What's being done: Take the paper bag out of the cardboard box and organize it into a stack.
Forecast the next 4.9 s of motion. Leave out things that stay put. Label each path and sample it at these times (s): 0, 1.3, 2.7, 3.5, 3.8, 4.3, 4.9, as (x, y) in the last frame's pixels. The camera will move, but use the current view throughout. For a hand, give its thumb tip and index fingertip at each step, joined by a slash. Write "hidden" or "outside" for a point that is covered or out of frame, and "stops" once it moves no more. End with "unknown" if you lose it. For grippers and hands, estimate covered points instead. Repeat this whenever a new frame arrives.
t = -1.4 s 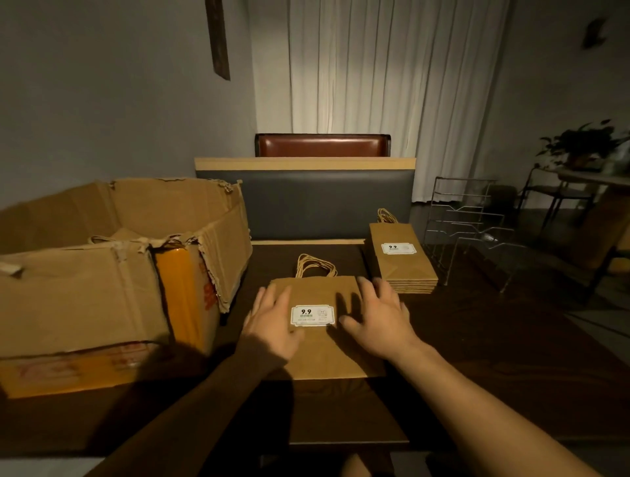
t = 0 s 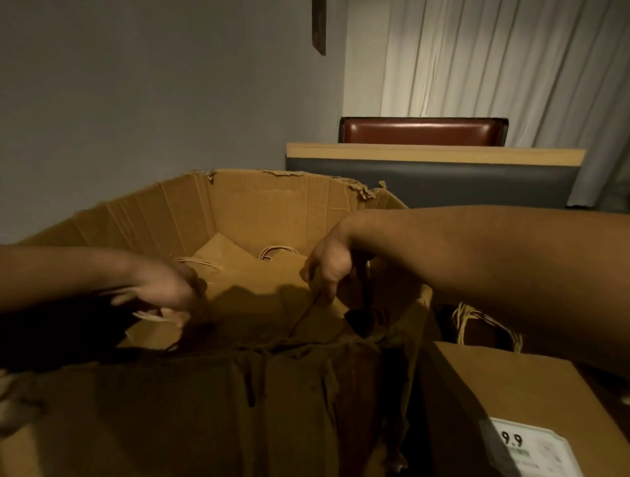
brown paper bag with label: hidden hidden (442, 301) (463, 346) stops
left hand: (199, 315)/(199, 301) (224, 348)/(264, 334) (509, 450)/(506, 423) outside/(513, 431) (553, 468)/(524, 437) (579, 390)/outside (588, 431)/(581, 374)
right hand: (327, 307)/(320, 296) (325, 275)/(317, 276) outside outside outside outside outside

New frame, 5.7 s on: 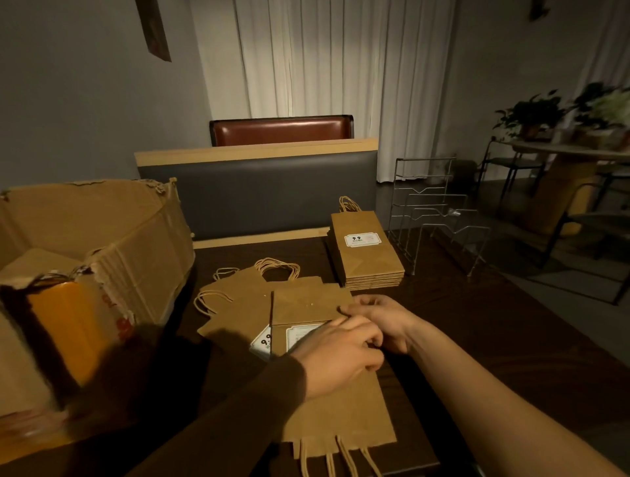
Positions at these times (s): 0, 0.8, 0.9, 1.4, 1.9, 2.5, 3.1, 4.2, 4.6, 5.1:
brown paper bag with label: (340, 379) (332, 332) (327, 317) (314, 251) (300, 207) (292, 256) (285, 263) (285, 263) (285, 263) hidden
brown paper bag with label: (330, 369) (332, 332) (327, 317) (314, 251) (300, 207) (292, 256) (285, 263) (285, 263) (285, 263) hidden
brown paper bag with label: (246, 329) (246, 329) (246, 329) (246, 329) (246, 329) (246, 329) (239, 373) (272, 303) (308, 226) (287, 261)
brown paper bag with label: (241, 285) (241, 285) (241, 285) (241, 285) (241, 285) (241, 285) (241, 285) (241, 285) (240, 335) (236, 338)
left hand: (369, 365)/(378, 367) (269, 272)/(280, 272) (275, 294)/(289, 283) (297, 276)/(291, 262) (308, 292)/(306, 269) (297, 310)/(287, 288) (251, 361)/(223, 330) (272, 268)/(281, 266) (261, 392)/(265, 329) (228, 385)/(236, 370)
right hand: (339, 307)/(340, 315) (321, 285)/(299, 273) (306, 282)/(288, 274) (335, 260)/(346, 236) (328, 200)/(321, 180) (301, 251)/(312, 254) (278, 336)/(298, 332) (307, 265)/(295, 244) (336, 225)/(333, 213) (301, 268)/(303, 263)

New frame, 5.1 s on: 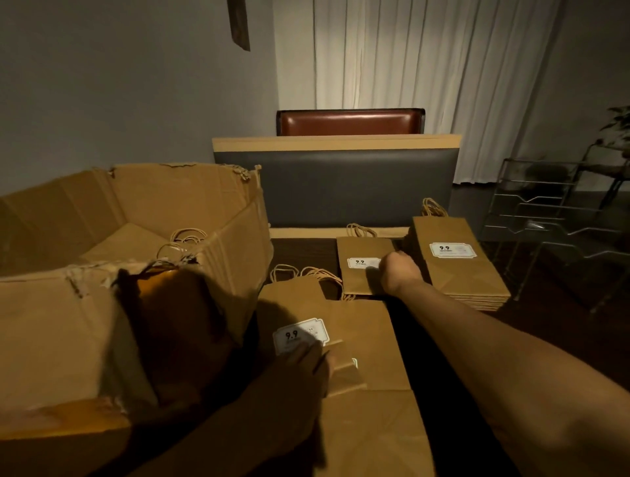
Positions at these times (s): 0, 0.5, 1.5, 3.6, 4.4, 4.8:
brown paper bag with label: (367, 266) (387, 250) hidden hidden hidden hidden
brown paper bag with label: (305, 339) (341, 280) (373, 263) (381, 268) stops
brown paper bag with label: hidden hidden hidden (135, 259) (104, 233) (23, 148)
brown paper bag with label: hidden hidden hidden hidden (94, 138) (16, 8)
left hand: (306, 398)/(310, 378) (362, 388)/(372, 334) (332, 399)/(312, 370) (128, 241)/(117, 208) (98, 186)/(97, 180) (34, 75)/(23, 52)
right hand: (380, 275)/(383, 269) (357, 280)/(356, 268) (338, 267)/(337, 256) (199, 247)/(205, 247) (151, 215)/(167, 198) (107, 137)/(113, 123)

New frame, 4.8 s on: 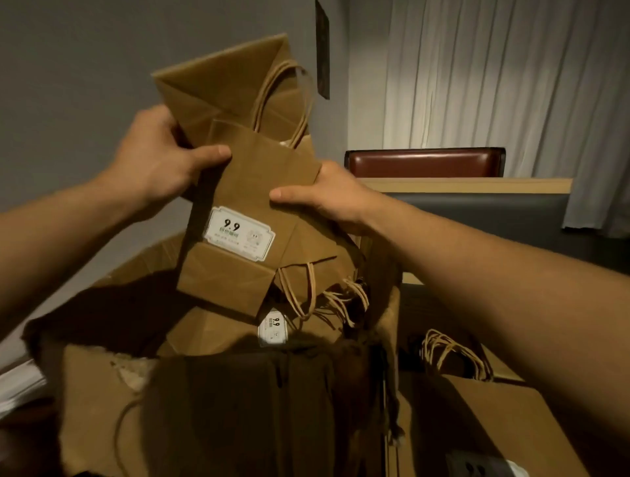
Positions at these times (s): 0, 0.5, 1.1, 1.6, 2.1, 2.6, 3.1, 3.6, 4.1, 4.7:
brown paper bag with label: (244, 221) hidden outside outside outside stops
brown paper bag with label: (231, 89) (395, 178) outside outside outside outside outside outside outside outside
stack of brown paper bags: hidden hidden (456, 341) (457, 371) (514, 405) outside outside outside outside outside
left hand: (231, 144)/(225, 125) outside (527, 367)/(521, 362) (515, 413)/(511, 403) (603, 461)/(563, 433) (609, 470)/(605, 457) outside (523, 399)/(516, 391) (542, 426)/(530, 393) (553, 338)/(586, 372)
right hand: (274, 197)/(279, 183) outside outside/(624, 368) outside outside outside outside outside outside outside

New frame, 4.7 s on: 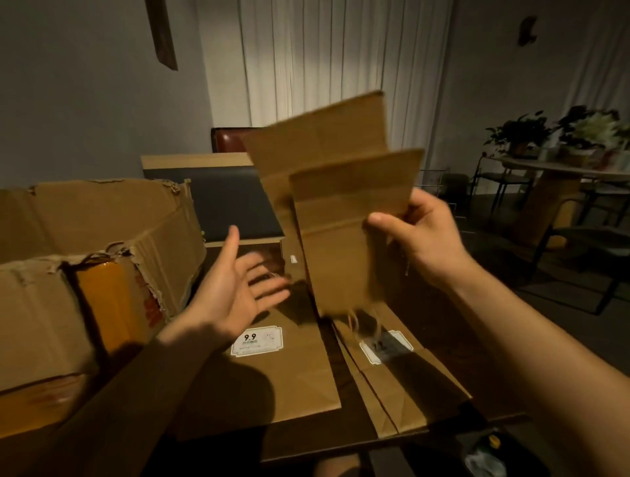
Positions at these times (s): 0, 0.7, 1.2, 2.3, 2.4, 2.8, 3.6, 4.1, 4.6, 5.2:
stack of brown paper bags: (340, 216) (370, 301) (370, 334) (326, 197) (311, 188) (303, 238) (309, 174) (391, 278) (441, 331) (466, 344)
left hand: (233, 226)/(278, 250) (320, 278)/(327, 273) (345, 317)/(322, 292) (315, 196)/(302, 191) (302, 190)/(288, 186) (296, 240)/(294, 240) (301, 184)/(294, 168) (383, 320)/(350, 288) (420, 355)/(386, 308) (451, 358)/(439, 329)
right hand: (373, 219)/(370, 196) (394, 266)/(404, 252) (391, 308)/(397, 290) (340, 205)/(339, 195) (323, 195)/(324, 189) (303, 235)/(309, 230) (319, 197)/(332, 180) (392, 320)/(401, 287) (455, 345)/(453, 328) (470, 351)/(491, 341)

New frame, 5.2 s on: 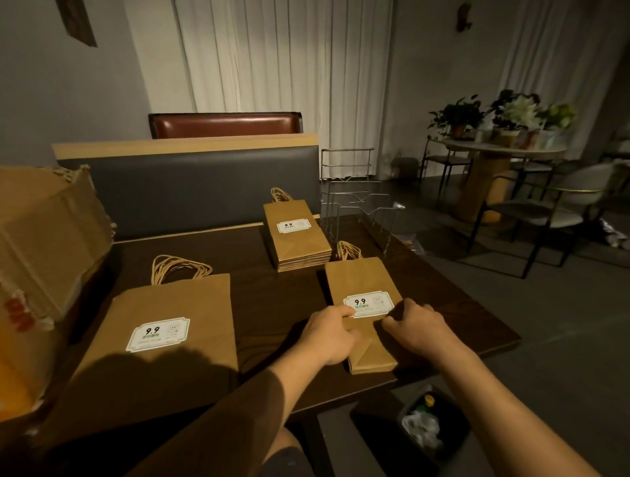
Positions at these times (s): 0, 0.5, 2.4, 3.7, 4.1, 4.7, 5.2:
stack of brown paper bags: (369, 313) (356, 303) stops
bunch of brown paper bags: hidden hidden outside (120, 191) (145, 254) (207, 277) (201, 275)
brown paper bag with label: hidden hidden hidden (195, 211) (303, 207) (357, 311) (357, 311)
left hand: (361, 329)/(353, 302) (160, 178)/(142, 134) outside (110, 195)/(112, 188) (130, 255)/(130, 240) (192, 278)/(200, 259) (172, 273)/(176, 254)
right hand: (379, 320)/(402, 308) (185, 200)/(196, 164) outside (233, 145)/(249, 178) (369, 195)/(355, 195) (369, 268)/(348, 245) (282, 262)/(275, 254)

